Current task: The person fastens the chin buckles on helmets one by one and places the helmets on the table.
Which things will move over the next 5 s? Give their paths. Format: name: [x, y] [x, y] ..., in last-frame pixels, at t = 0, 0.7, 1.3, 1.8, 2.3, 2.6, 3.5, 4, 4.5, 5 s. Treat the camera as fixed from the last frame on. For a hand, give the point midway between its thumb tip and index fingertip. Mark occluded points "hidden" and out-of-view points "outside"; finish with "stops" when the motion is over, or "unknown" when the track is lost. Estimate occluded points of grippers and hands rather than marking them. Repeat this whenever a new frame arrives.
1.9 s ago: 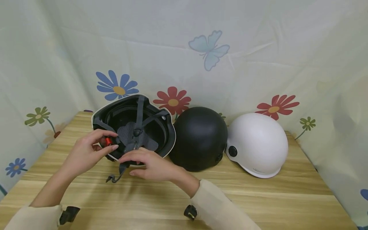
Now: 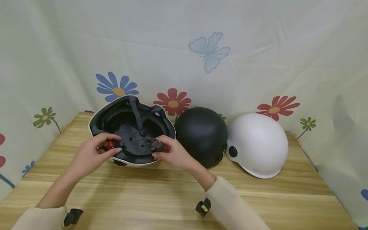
left hand: [120, 144] [122, 145] [121, 146] [123, 144] [125, 143] [128, 144] [134, 144] [135, 144] stops
right hand: [150, 151] [160, 149] [164, 148] [164, 149] [165, 147] [164, 146] [158, 143] [156, 142] [152, 144] [152, 143]

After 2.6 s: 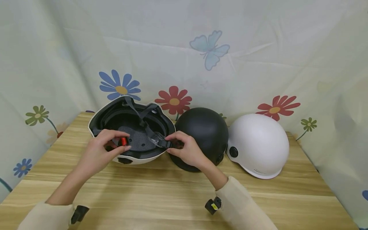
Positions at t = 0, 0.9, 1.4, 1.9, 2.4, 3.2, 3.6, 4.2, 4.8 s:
left hand: [127, 143] [133, 143] [135, 143] [138, 143] [137, 142] [136, 141] [136, 141] [136, 141] [125, 138]
right hand: [163, 145] [157, 142] [156, 141] [151, 143] [151, 142] [151, 141] [151, 142] [147, 142] [158, 139]

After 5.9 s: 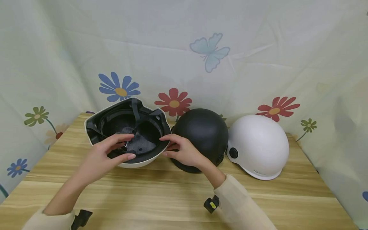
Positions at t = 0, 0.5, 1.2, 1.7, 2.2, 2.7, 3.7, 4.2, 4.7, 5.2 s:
left hand: [132, 145] [146, 156] [143, 157] [140, 156] [136, 146] [123, 131] [99, 123] [92, 126] [100, 133] [100, 138]
right hand: [159, 147] [158, 147] [159, 148] [161, 146] [164, 140] [164, 143] [164, 147] [166, 146] [168, 143] [167, 142]

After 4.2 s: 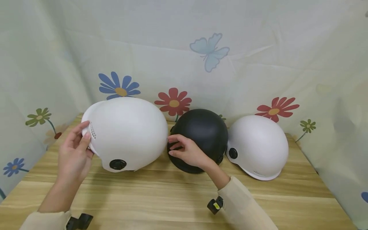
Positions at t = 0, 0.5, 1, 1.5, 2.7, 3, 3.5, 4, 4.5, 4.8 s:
left hand: [91, 125] [99, 132] [100, 137] [100, 139] [101, 145] [101, 146] [102, 149] [104, 152] [106, 150] [107, 148]
right hand: [166, 145] [167, 142] [166, 142] [166, 142] [162, 144] [160, 145] [158, 146] stops

